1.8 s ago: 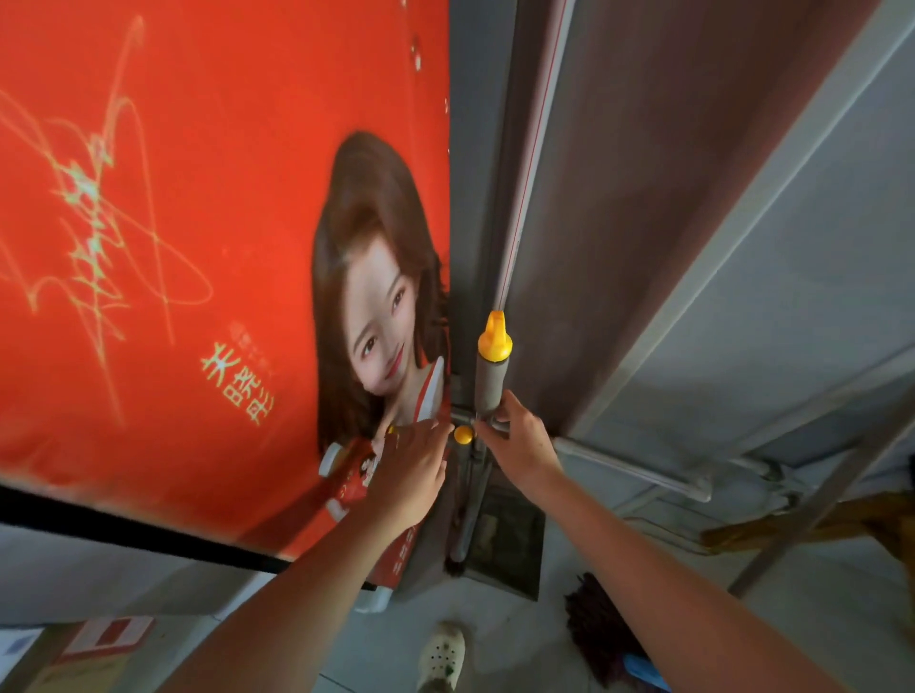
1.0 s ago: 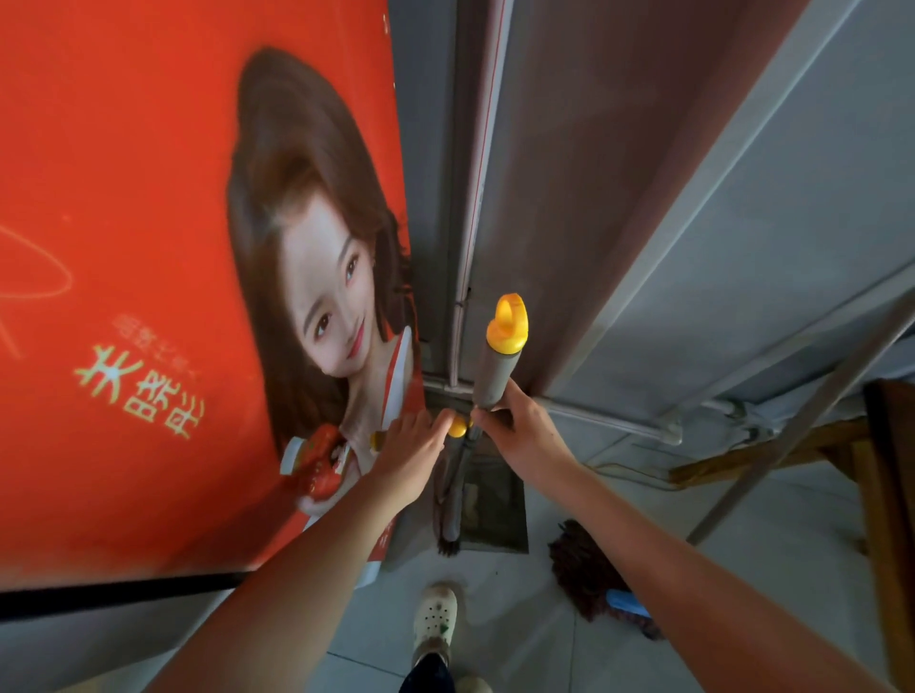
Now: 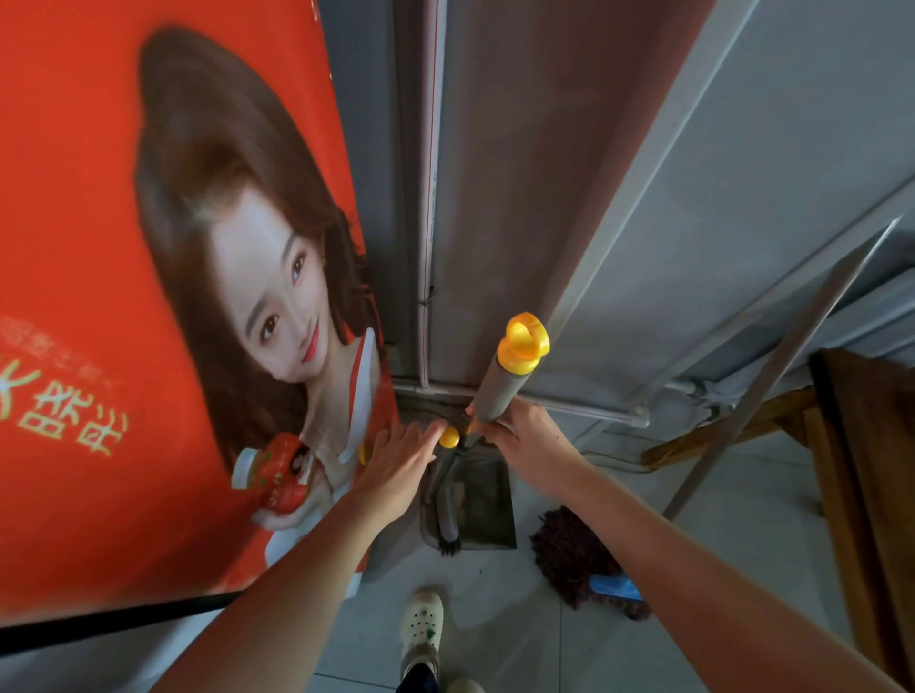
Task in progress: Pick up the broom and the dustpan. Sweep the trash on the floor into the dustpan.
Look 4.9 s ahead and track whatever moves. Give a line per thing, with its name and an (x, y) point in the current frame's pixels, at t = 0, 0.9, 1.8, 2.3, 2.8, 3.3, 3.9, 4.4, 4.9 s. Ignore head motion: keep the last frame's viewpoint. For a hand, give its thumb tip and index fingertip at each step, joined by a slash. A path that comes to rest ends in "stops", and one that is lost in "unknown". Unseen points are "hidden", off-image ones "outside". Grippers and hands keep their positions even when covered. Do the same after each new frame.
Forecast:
grey broom with yellow tip: (478, 426) (535, 453) (500, 634) outside outside outside outside outside hidden
grey long-handled dustpan: (466, 494) (463, 505) (469, 653) outside outside hidden hidden hidden hidden
left hand: (424, 466)/(438, 430) (421, 493)/(434, 450) (425, 630)/(412, 586) outside outside unknown
right hand: (477, 420)/(473, 411) (534, 442)/(531, 426) (506, 638)/(498, 622) outside outside outside outside outside unknown

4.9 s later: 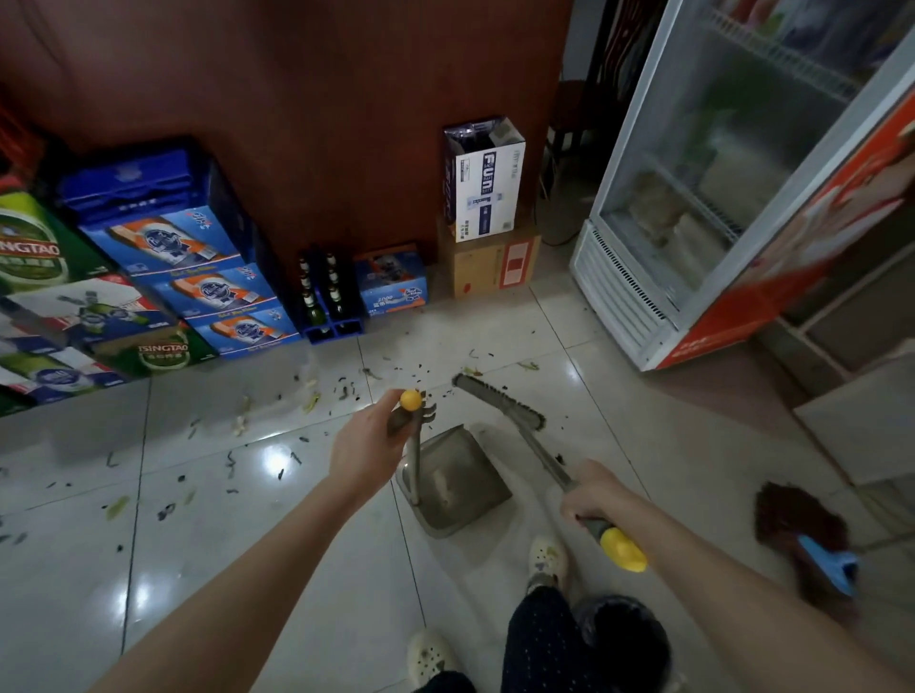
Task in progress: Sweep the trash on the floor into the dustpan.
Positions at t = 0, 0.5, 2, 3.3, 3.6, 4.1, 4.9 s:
grey broom with yellow tip: (546, 460) (493, 452) (586, 419) (580, 388) (548, 365) (608, 346) (594, 339)
grey long-handled dustpan: (440, 479) (392, 507) (489, 384) (485, 357) (502, 349) (520, 331) (528, 322)
green vegetable scraps: (315, 400) (315, 400) (315, 400) (315, 400) (504, 309) (524, 286) (524, 286)
left hand: (412, 413)/(410, 402) (351, 445)/(341, 438) (453, 361)/(439, 355) (441, 337)/(428, 334) (450, 329)/(436, 325) (473, 318)/(459, 313) (488, 315)/(474, 309)
right hand: (570, 518)/(573, 499) (516, 511)/(520, 499) (593, 460)/(598, 456) (582, 415)/(583, 413) (550, 395)/(552, 391) (617, 376)/(619, 367) (608, 369)/(609, 362)

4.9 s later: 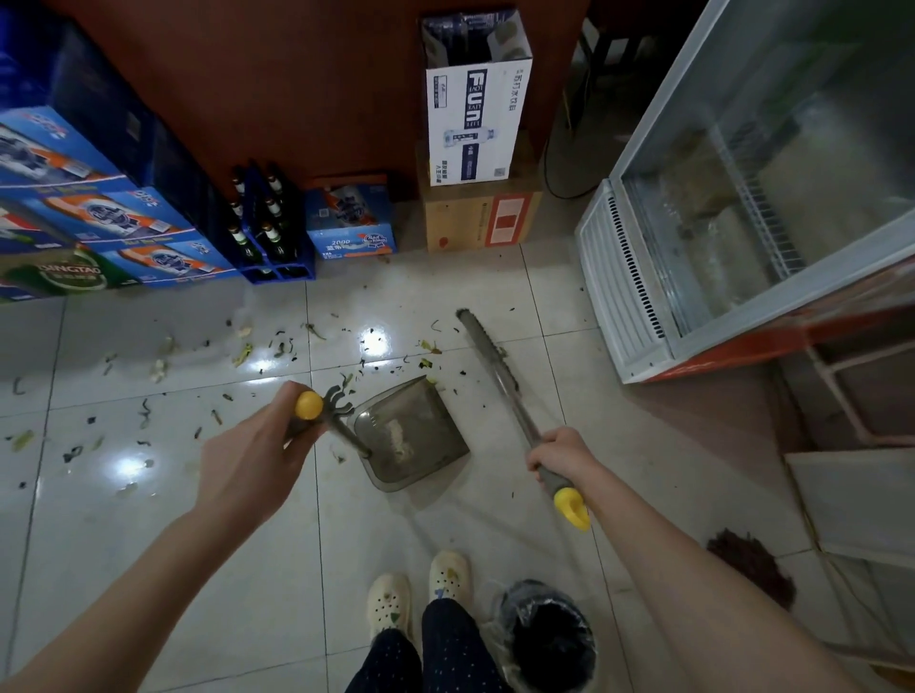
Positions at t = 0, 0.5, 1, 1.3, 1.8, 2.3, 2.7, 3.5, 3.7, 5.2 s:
grey broom with yellow tip: (523, 420) (510, 403) (478, 430) (499, 400) (441, 419) (488, 352) (482, 353) (492, 414) (464, 414) (228, 432)
grey long-handled dustpan: (390, 436) (373, 425) (362, 440) (331, 458) (277, 456) (301, 399) (333, 371) (327, 401) (284, 412) outside
green vegetable scraps: (407, 360) (407, 360) (401, 372) (389, 384) (376, 387) (396, 366) (396, 366) (396, 366) (396, 366) (171, 407)
left hand: (324, 422)/(301, 410) (300, 417)/(274, 408) (284, 419)/(256, 414) (244, 434)/(215, 428) (201, 429)/(174, 426) (235, 373)/(210, 367) (268, 359)/(249, 347) (252, 369)/(232, 355) (210, 376)/(191, 359) outside
right hand: (531, 469)/(533, 461) (518, 444)/(518, 431) (489, 479)/(496, 447) (513, 443)/(517, 418) (448, 463)/(448, 459) (495, 406)/(504, 383) (482, 388)/(481, 378) (500, 478)/(507, 441) (461, 469)/(460, 450) (216, 462)/(226, 454)

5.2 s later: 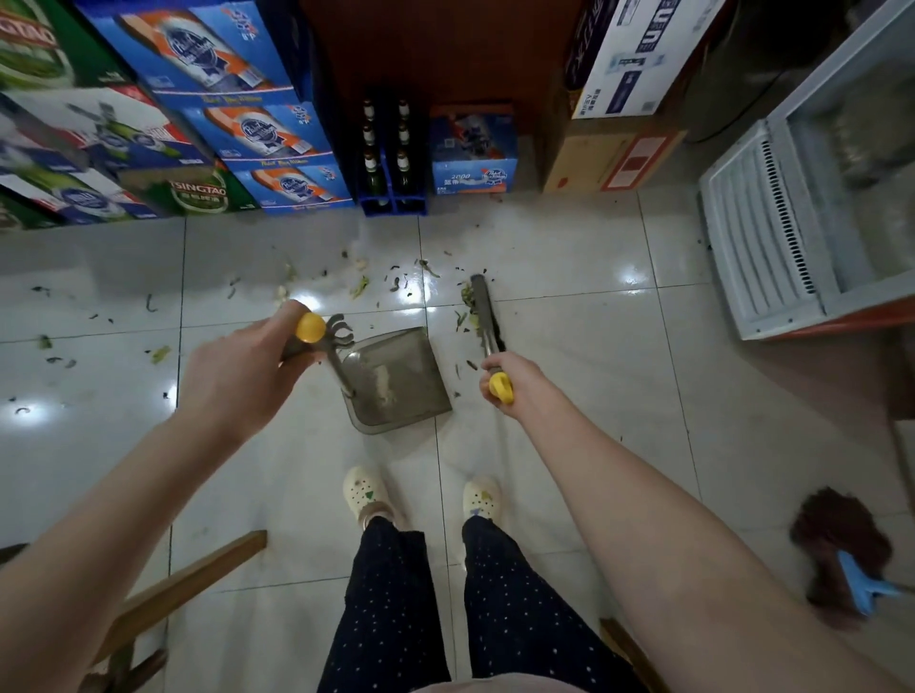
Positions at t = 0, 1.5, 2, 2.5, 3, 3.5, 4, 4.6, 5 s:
grey broom with yellow tip: (490, 343) (401, 366) (366, 384) (374, 352) (481, 390) (470, 362) (474, 262) (512, 208) (524, 239)
grey long-handled dustpan: (377, 380) (166, 372) (194, 377) (164, 370) (257, 361) (318, 374) (299, 286) (380, 182) (400, 189)
green vegetable scraps: (466, 312) (269, 311) (268, 303) (255, 297) (332, 292) (410, 298) (451, 261) stops
left hand: (323, 345)/(299, 326) (121, 321)/(100, 298) (149, 326)/(126, 304) (146, 314)/(135, 291) (223, 319)/(211, 292) (267, 321)/(246, 293) (265, 220)/(247, 195) (331, 129)/(309, 110) (350, 140)/(329, 115)
right hand: (482, 370)/(484, 364) (413, 398)/(415, 396) (370, 413)/(371, 409) (388, 392)/(393, 389) (481, 427)/(483, 425) (480, 395)/(484, 392) (480, 310)/(483, 296) (512, 246)/(518, 235) (540, 284)/(536, 270)

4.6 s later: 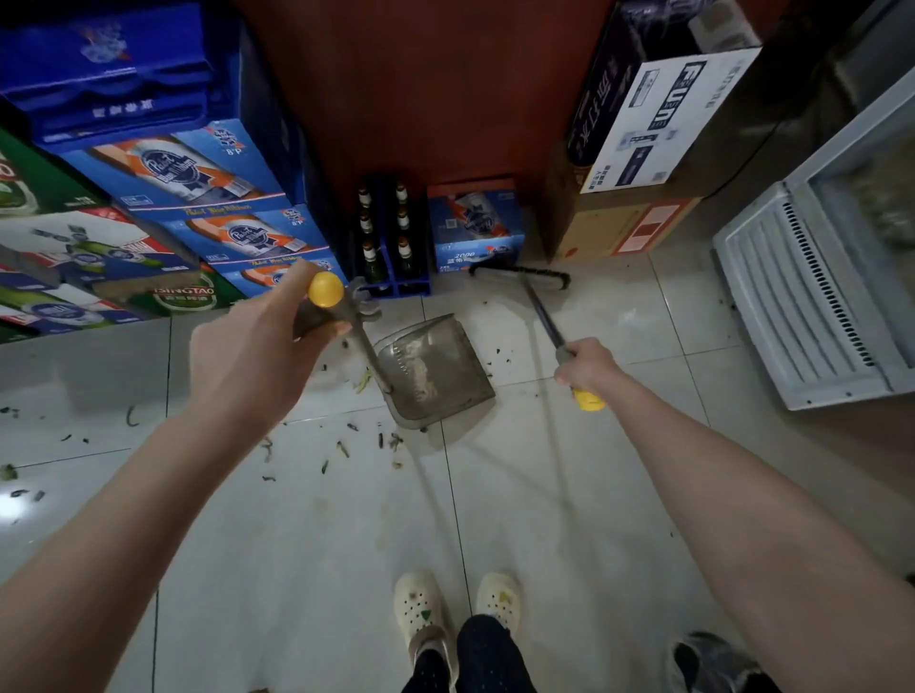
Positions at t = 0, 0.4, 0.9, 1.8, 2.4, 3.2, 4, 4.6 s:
grey broom with yellow tip: (550, 329) (568, 362) (589, 346) (589, 400) (545, 433) (554, 356) (552, 408) (369, 446)
grey long-handled dustpan: (413, 372) (438, 374) (449, 411) (452, 397) (405, 494) (423, 465) (369, 531) (111, 605)
green vegetable scraps: (483, 364) (483, 364) (483, 364) (483, 364) (483, 364) (483, 364) (483, 364) (360, 433)
left hand: (345, 315)/(314, 294) (370, 323)/(340, 294) (376, 342)/(340, 314) (381, 331)/(350, 301) (289, 438)/(243, 428) (328, 414)/(291, 402) (259, 474)/(216, 452) outside
right hand: (557, 377)/(559, 356) (596, 420)/(584, 396) (597, 400)/(591, 386) (624, 468)/(605, 438) (554, 492)/(554, 481) (553, 400)/(556, 389) (569, 455)/(563, 442) (384, 483)/(384, 473)

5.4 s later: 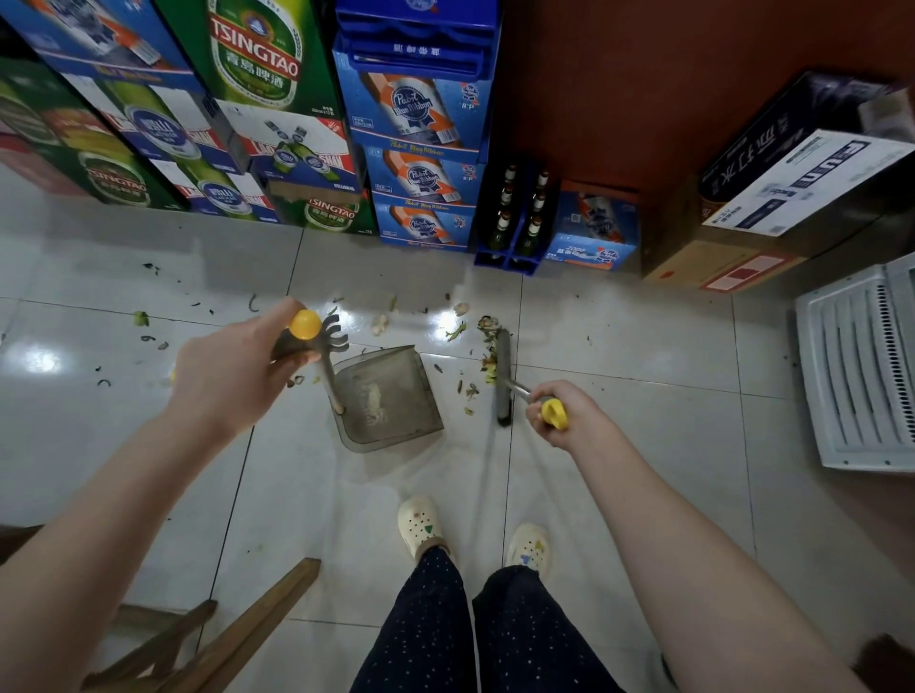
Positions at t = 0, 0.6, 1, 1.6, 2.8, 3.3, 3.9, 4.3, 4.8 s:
grey broom with yellow tip: (520, 391) (503, 375) (547, 365) (482, 350) (487, 377) (399, 346) (302, 292) (228, 246) (57, 267)
grey long-handled dustpan: (367, 397) (342, 412) (341, 397) (343, 372) (339, 475) (249, 493) (174, 398) (100, 343) outside
green vegetable scraps: (486, 354) (438, 352) (444, 344) (447, 346) (442, 353) stops
left hand: (317, 348)/(294, 334) (309, 353)/(286, 335) (302, 338)/(277, 321) (293, 324)/(264, 311) (251, 446)/(215, 440) (127, 452)/(80, 453) (27, 391)/outside outside outside
right hand: (530, 403)/(537, 399) (520, 391)/(527, 389) (551, 384)/(556, 380) (487, 375)/(489, 366) (529, 420)/(521, 410) (447, 381)/(436, 363) (354, 310)/(332, 287) (281, 250)/(262, 243) (109, 276)/(103, 272)

